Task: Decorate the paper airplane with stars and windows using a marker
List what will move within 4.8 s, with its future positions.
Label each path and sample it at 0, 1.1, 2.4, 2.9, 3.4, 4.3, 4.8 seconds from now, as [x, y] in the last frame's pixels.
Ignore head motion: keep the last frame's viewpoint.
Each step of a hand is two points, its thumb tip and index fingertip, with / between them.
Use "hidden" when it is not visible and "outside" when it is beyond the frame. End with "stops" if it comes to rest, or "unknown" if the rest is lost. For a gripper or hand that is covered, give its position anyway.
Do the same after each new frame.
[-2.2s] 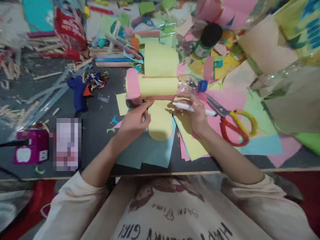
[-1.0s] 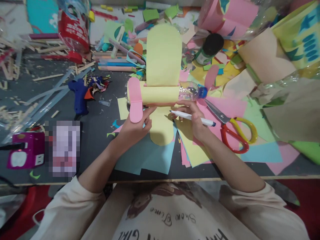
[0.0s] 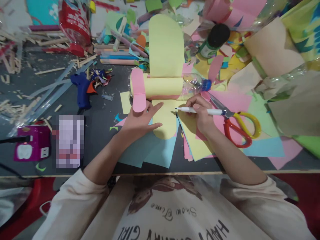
white marker with blue end: [200, 111] [202, 110] [174, 114] [180, 112] [188, 111] [195, 107] [200, 114]
right hand: [191, 103]/[186, 110] [191, 101]/[189, 112] [159, 112]/[165, 119] [167, 110]/[174, 117] [177, 109]/[185, 114] [180, 100]/[191, 112] [189, 107]/[187, 112]

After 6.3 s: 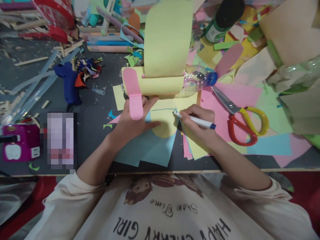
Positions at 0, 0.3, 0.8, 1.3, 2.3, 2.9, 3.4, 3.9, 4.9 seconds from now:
white marker with blue end: [195, 120] [189, 128] [179, 137] [195, 128] [184, 106] [182, 110] [182, 117] [179, 130] [182, 124]
left hand: [160, 120]/[155, 99] [158, 120]/[155, 99] [155, 115]/[155, 98] [156, 116]/[159, 99] [159, 118]/[158, 95] [160, 117]/[158, 97] [154, 111]/[158, 97] unknown
right hand: [181, 114]/[184, 122] [173, 122]/[177, 131] [167, 132]/[168, 138] [176, 121]/[174, 126] [172, 104]/[171, 103] [170, 109]/[167, 111] [168, 117]/[167, 121] [166, 130]/[166, 135] [168, 124]/[167, 128]

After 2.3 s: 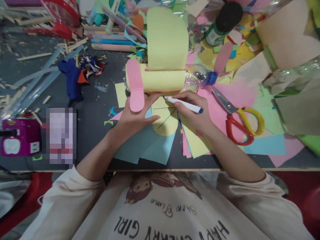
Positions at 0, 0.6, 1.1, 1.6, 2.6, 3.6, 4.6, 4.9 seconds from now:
white marker with blue end: [184, 105] [183, 109] [182, 116] [179, 128] [182, 122] [185, 107] [195, 116] [195, 117]
left hand: [160, 116]/[158, 94] [161, 115]/[159, 96] [155, 109]/[159, 96] unknown
right hand: [173, 102]/[171, 102] [171, 108]/[168, 109] [169, 114]/[168, 119] [166, 128]/[166, 133] [168, 122]/[167, 126] [174, 105]/[170, 106] [184, 118]/[185, 123] [184, 120]/[186, 126]

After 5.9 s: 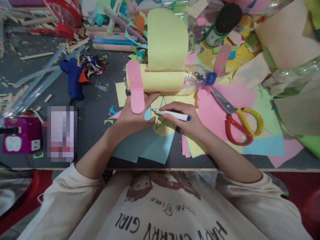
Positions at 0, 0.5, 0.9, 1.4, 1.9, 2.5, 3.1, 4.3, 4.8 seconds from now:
white marker with blue end: [173, 115] [175, 113] [171, 113] [180, 115] [189, 115] [190, 115] [192, 105] [187, 102] [185, 102]
right hand: [161, 115]/[157, 114] [162, 113]/[159, 112] [161, 114]/[158, 114] [169, 116]/[169, 120] [179, 118]/[185, 122] [181, 119]/[189, 121] [180, 98]/[177, 106] [177, 100]/[172, 101] [175, 99]/[171, 98]

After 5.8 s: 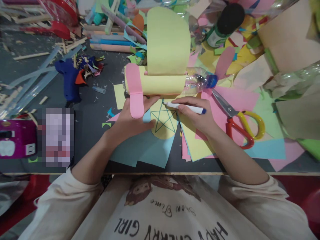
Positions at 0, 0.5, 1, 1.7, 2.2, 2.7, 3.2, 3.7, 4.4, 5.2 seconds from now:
right hand: [175, 105]/[170, 105] [175, 107]/[169, 107] [173, 110]/[168, 112] [176, 105]/[171, 104] [175, 110]/[169, 112] [176, 105]/[171, 106] [176, 107]/[171, 108] [177, 108]/[171, 110] [177, 106]/[173, 108] [179, 106]/[175, 110]

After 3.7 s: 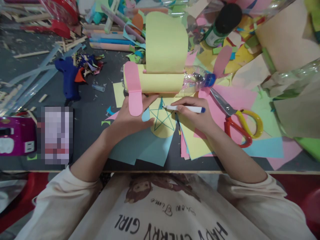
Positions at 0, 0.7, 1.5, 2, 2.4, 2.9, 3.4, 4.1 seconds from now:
white marker with blue end: [185, 109] [185, 106] [187, 107] [186, 109] [181, 112] [182, 111] [181, 115] [180, 118]
right hand: [175, 106]/[169, 109] [175, 105]/[171, 106] [178, 105]/[173, 109] [177, 106]/[174, 111] [172, 109]/[167, 112] [172, 108]/[168, 112] [168, 114]/[167, 114] [167, 117]/[166, 120]

